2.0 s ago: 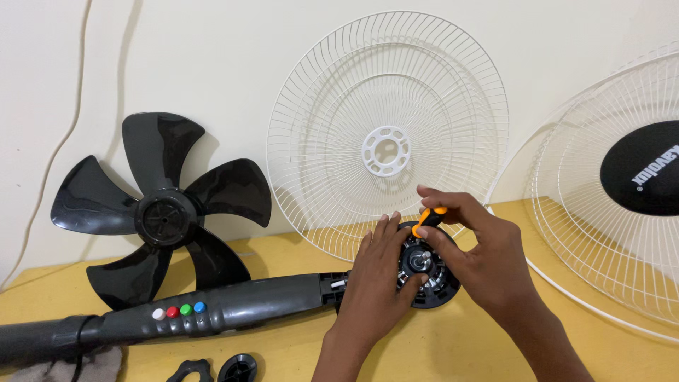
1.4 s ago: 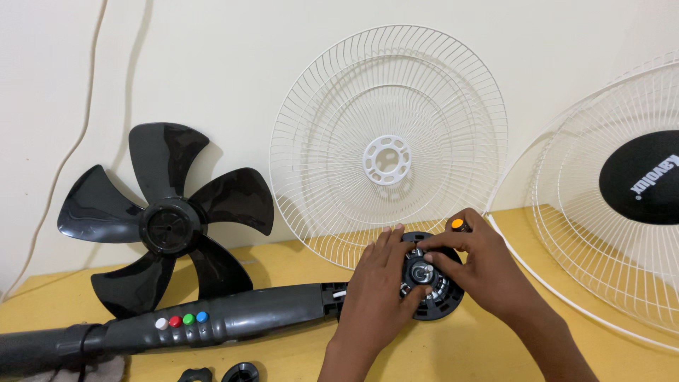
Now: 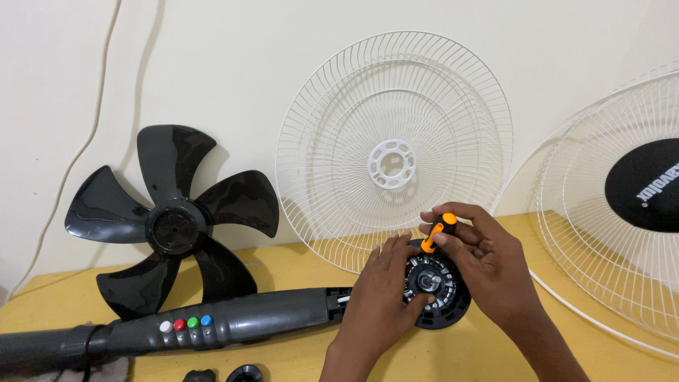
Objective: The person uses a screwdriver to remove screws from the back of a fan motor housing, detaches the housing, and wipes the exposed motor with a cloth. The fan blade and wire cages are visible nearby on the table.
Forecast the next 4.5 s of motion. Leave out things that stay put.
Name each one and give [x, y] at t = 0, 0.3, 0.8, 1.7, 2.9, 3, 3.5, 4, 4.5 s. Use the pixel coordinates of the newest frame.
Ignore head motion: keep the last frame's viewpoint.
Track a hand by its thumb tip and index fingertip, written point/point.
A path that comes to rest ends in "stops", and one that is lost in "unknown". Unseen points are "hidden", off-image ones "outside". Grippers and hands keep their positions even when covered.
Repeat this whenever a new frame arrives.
left hand: [430, 299]/[416, 248] [430, 299]/[416, 248] [441, 289]/[415, 240] [439, 287]/[413, 239] stops
right hand: [444, 238]/[438, 213] [441, 240]/[434, 213] [437, 243]/[427, 220] [434, 247]/[435, 217] [444, 237]/[441, 224] [443, 236]/[438, 219] [449, 232]/[452, 202] [440, 236]/[437, 215] [439, 243]/[444, 213]

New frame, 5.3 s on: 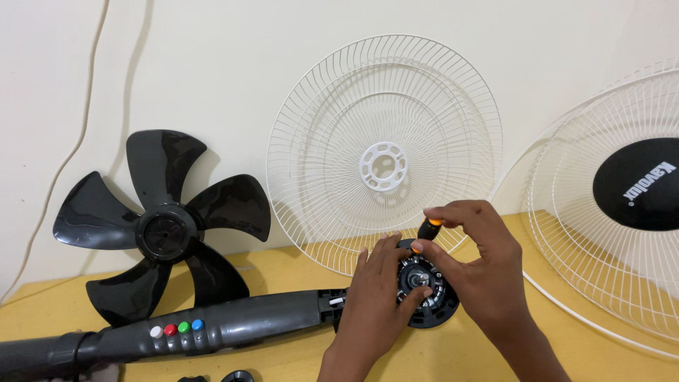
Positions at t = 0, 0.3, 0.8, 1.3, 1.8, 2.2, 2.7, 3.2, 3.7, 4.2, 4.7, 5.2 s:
orange and black screwdriver: [426, 233] [428, 233] [427, 236] [430, 238] [446, 228] [469, 221] [441, 238] [436, 240] [435, 242] [441, 238] [500, 267] [482, 310]
small metal screw: hidden hidden hidden hidden hidden hidden hidden hidden hidden hidden [472, 278] [465, 351]
left hand: [430, 291]/[406, 250] [430, 291]/[407, 252] [430, 291]/[406, 250] [430, 290]/[406, 250] [430, 292]/[401, 246] [430, 295]/[407, 258] [433, 302]/[398, 241] [433, 306]/[404, 246] [434, 312]/[407, 253] [434, 312]/[407, 255] [430, 297]/[411, 258] [430, 295]/[409, 255]
right hand: [421, 244]/[431, 210] [427, 242]/[435, 213] [426, 241]/[431, 213] [438, 231]/[442, 219] [443, 230]/[449, 209] [439, 250]/[433, 241] [421, 268]/[416, 257] [420, 266]/[419, 260] [422, 274]/[414, 257] [423, 267]/[422, 263] [469, 271]/[477, 277] [475, 335]/[474, 335]

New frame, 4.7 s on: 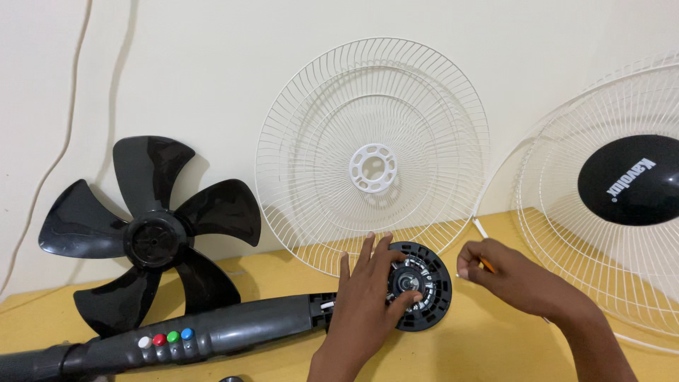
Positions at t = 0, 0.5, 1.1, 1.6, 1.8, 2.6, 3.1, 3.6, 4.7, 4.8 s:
orange and black screwdriver: [485, 264] [470, 307] [475, 247] [450, 236] [446, 237] [433, 237] [427, 242] [432, 237] [430, 239] [435, 243]
small metal screw: [457, 276] [452, 348] stops
left hand: [418, 296]/[398, 258] [418, 294]/[397, 255] [416, 290]/[405, 269] [413, 286]/[409, 268] [411, 279]/[403, 264] [414, 274]/[400, 253] [411, 266]/[416, 252] [408, 270]/[410, 256] [436, 297]/[418, 252] [436, 299]/[421, 247]
right hand: [455, 269]/[464, 275] [464, 332]/[462, 331] [464, 243]/[465, 218] [452, 237]/[446, 213] [450, 236]/[441, 211] [435, 245]/[423, 212] [428, 246]/[413, 213] [418, 251]/[422, 211] [416, 256]/[420, 218] [426, 244]/[427, 214]

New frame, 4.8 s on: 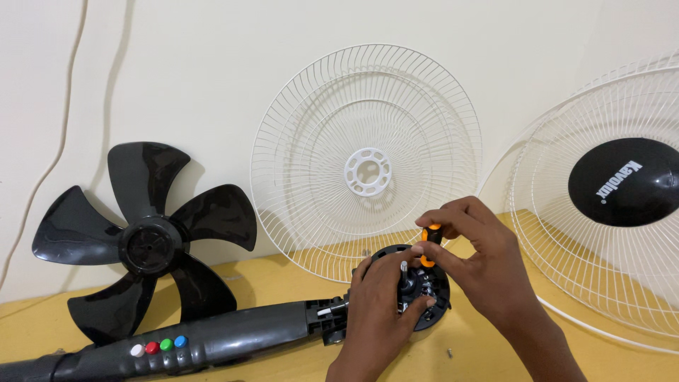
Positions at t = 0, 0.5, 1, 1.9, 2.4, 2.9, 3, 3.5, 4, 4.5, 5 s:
orange and black screwdriver: [430, 247] [430, 247] [432, 248] [423, 251] [426, 252] [420, 249] [424, 245] [443, 244] [425, 253] [422, 253] [416, 248]
left hand: [432, 304]/[416, 252] [433, 303]/[415, 268] [434, 305]/[419, 268] [433, 307]/[412, 265] [433, 304]/[410, 261] [433, 303]/[410, 256] [434, 307]/[413, 256] [432, 308]/[414, 259] [432, 306]/[412, 257] stops
right hand: [421, 248]/[421, 218] [434, 247]/[420, 225] [431, 246]/[419, 232] [425, 249]/[406, 222] [420, 251]/[408, 227] [421, 240]/[407, 228] [428, 240]/[412, 232] [445, 246]/[441, 221] [421, 259]/[409, 236] [418, 257]/[400, 223] [399, 261]/[402, 225]

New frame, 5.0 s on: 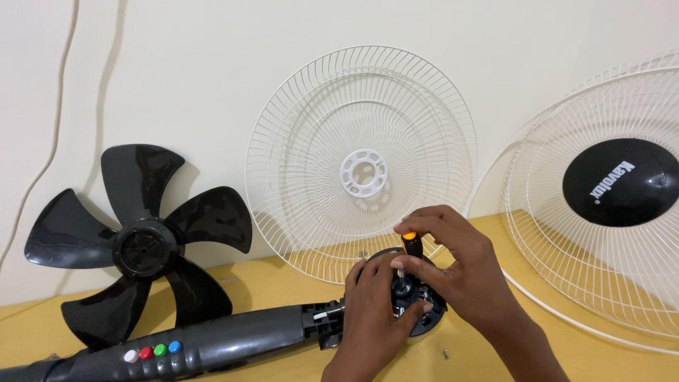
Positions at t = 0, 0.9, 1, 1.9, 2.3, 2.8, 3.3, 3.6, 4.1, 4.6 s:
orange and black screwdriver: [413, 248] [424, 249] [427, 251] [426, 247] [425, 248] [427, 248] [431, 251] [425, 250] [427, 246] [428, 243]
right hand: [396, 262]/[400, 225] [414, 255]/[416, 225] [415, 252]/[415, 225] [424, 242]/[419, 220] [430, 241]/[419, 217] [430, 244]/[419, 217] [431, 246]/[427, 231] [426, 249]/[421, 222] [426, 245]/[421, 221] [430, 242]/[423, 213]

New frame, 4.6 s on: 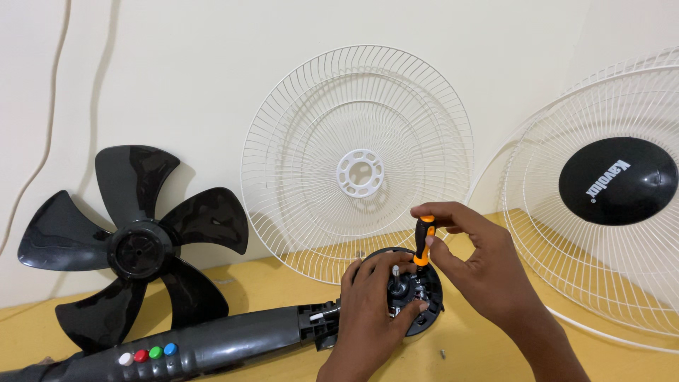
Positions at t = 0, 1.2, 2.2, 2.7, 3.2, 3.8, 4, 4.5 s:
orange and black screwdriver: [423, 243] [439, 242] [447, 245] [444, 247] hidden hidden hidden hidden
left hand: [426, 305]/[409, 261] [426, 309]/[404, 257] [423, 306]/[403, 257] [424, 310]/[406, 264] [423, 307]/[400, 263] [390, 345]/[358, 234] [360, 353]/[330, 263] [354, 322]/[346, 295]
right hand: [425, 242]/[418, 214] [416, 280]/[430, 276] [422, 274]/[430, 273] [419, 282]/[431, 282] [414, 281]/[426, 278] [420, 275]/[438, 263] [422, 274]/[442, 269] [431, 330]/[421, 267]

